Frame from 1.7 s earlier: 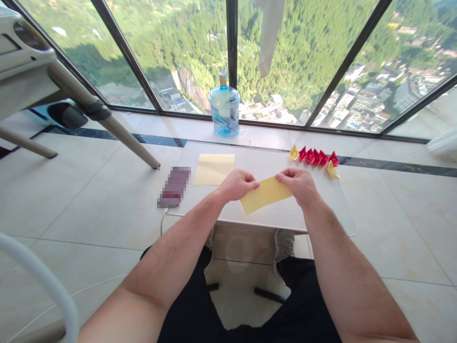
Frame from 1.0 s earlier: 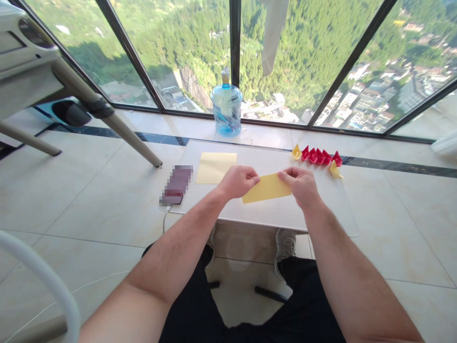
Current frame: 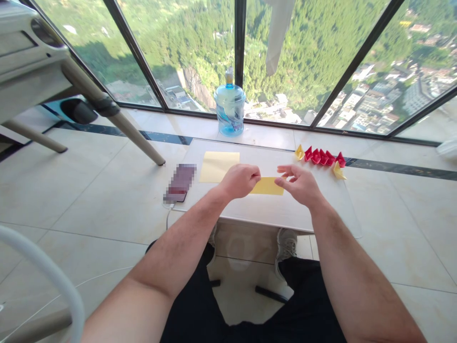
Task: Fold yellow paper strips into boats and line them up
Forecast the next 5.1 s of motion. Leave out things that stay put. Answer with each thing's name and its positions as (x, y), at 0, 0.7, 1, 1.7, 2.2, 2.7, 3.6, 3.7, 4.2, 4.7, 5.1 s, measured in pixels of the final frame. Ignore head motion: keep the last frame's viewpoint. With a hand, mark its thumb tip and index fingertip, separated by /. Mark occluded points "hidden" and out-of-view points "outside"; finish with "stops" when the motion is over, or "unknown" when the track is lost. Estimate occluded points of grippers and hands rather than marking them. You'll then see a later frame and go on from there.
yellow folded paper: (266, 187) (267, 199) (265, 201) (262, 203) (262, 202) (262, 203) (264, 201) (264, 201) (265, 201) (267, 201) (270, 199)
left hand: (258, 177)/(258, 181) (260, 189)/(263, 192) (259, 194)/(262, 195) (260, 194)/(261, 196) (259, 195)/(266, 190) (261, 195)/(264, 197) (263, 198)/(263, 197) (263, 198)/(264, 197) (263, 198)/(262, 197) (264, 203)/(268, 196) (264, 202)/(266, 193)
right hand: (276, 179)/(278, 173) (273, 189)/(275, 191) (270, 191)/(271, 190) (272, 198)/(265, 199) (271, 203)/(264, 200) (271, 203)/(265, 201) (272, 202)/(268, 209) (272, 203)/(268, 209) (272, 202)/(267, 208) (273, 201)/(268, 199) (283, 196)/(279, 192)

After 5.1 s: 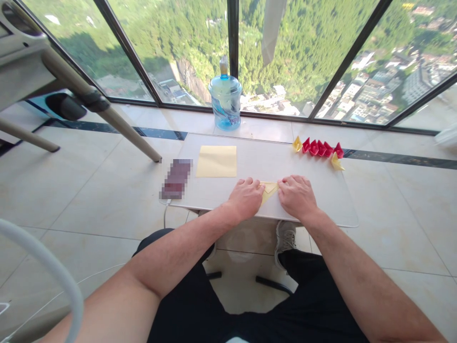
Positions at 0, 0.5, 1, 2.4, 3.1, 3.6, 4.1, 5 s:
left hand: (262, 195)/(264, 186) (264, 195)/(265, 183) (265, 195)/(265, 183) (264, 198)/(270, 187) (259, 196)/(262, 187) (256, 193)/(256, 192) (258, 192)/(257, 194) (261, 198)/(266, 196)
right hand: (280, 189)/(277, 185) (281, 184)/(275, 181) (268, 196)/(263, 194) (270, 193)/(267, 182) (275, 187)/(272, 176) (268, 211)/(263, 195) (276, 197)/(270, 189) (283, 190)/(276, 191)

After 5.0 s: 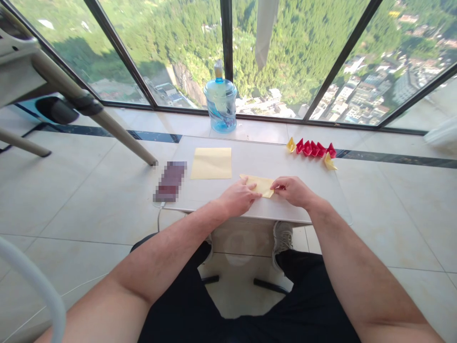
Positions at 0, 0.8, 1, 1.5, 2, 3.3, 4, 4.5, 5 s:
left hand: (256, 198)/(261, 197) (253, 201)/(258, 196) (254, 201)/(258, 197) (254, 201)/(259, 193) (253, 201)/(264, 189) (254, 201)/(263, 189) (250, 196)/(263, 191) (256, 189)/(261, 178) (255, 192)/(253, 180)
right hand: (277, 190)/(270, 191) (269, 183)/(268, 184) (269, 183)/(267, 184) (268, 184)/(267, 183) (268, 184)/(267, 184) (278, 181)/(280, 181) (264, 188)/(271, 186) (266, 186)/(266, 180) (265, 187)/(262, 179)

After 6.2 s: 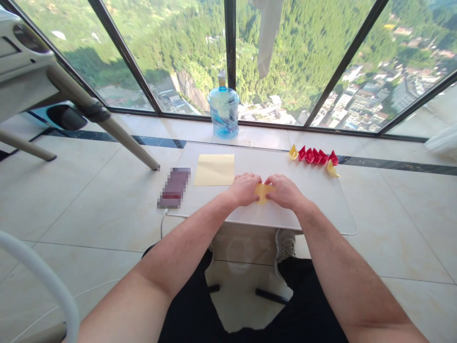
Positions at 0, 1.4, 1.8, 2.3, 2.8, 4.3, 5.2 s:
yellow folded paper: (262, 192) (259, 183) (259, 186) (259, 195) (258, 200) (257, 208) (257, 199)
left hand: (259, 198)/(260, 185) (250, 182)/(257, 171) (250, 183)/(257, 177) (252, 190)/(255, 186) (250, 193)/(249, 193) (251, 197)/(252, 199) (250, 188)/(251, 190)
right hand: (268, 194)/(265, 186) (268, 182)/(263, 177) (266, 188)/(267, 186) (266, 193)/(268, 193) (269, 196)/(270, 197) (264, 203)/(264, 201) (267, 192)/(266, 193)

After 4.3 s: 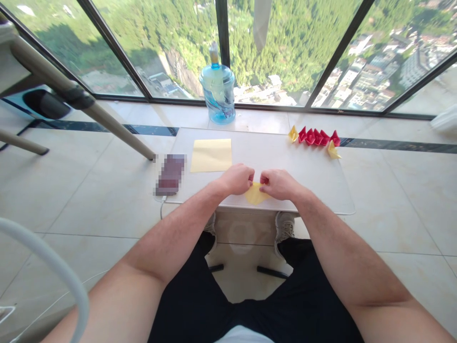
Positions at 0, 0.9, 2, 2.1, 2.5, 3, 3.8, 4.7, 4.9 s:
yellow folded paper: (256, 193) (255, 184) (256, 184) (255, 185) (254, 185) (255, 185) (252, 182) (257, 185) (262, 182)
left hand: (249, 182)/(250, 184) (248, 173)/(249, 175) (247, 175)/(250, 178) (247, 175)/(249, 179) (245, 177)/(245, 183) (240, 184)/(242, 187) (238, 189)/(237, 180) (256, 191)/(252, 173) (264, 194)/(258, 176)
right hand: (262, 187)/(263, 186) (265, 177)/(264, 178) (266, 179)/(262, 180) (265, 179)/(262, 180) (265, 180)/(264, 185) (270, 184)/(263, 186) (289, 191)/(279, 182) (262, 191)/(260, 188) (268, 183)/(267, 177)

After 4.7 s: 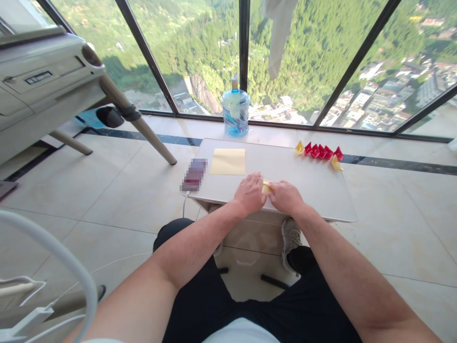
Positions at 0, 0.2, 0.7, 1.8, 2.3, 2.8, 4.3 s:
yellow folded paper: (266, 188) (270, 186) (273, 184) (276, 181) (273, 175) (265, 167) (267, 165)
left hand: (264, 192)/(262, 177) (271, 196)/(266, 181) (273, 189)/(270, 179) (278, 176)/(275, 178) (275, 171)/(274, 171) (265, 159)/(261, 157) (261, 158)/(259, 157)
right hand: (270, 193)/(268, 191) (276, 187)/(275, 182) (280, 181)/(279, 184) (274, 163)/(277, 167) (268, 166)/(272, 167) (272, 166)/(276, 171) (283, 160)/(280, 164)

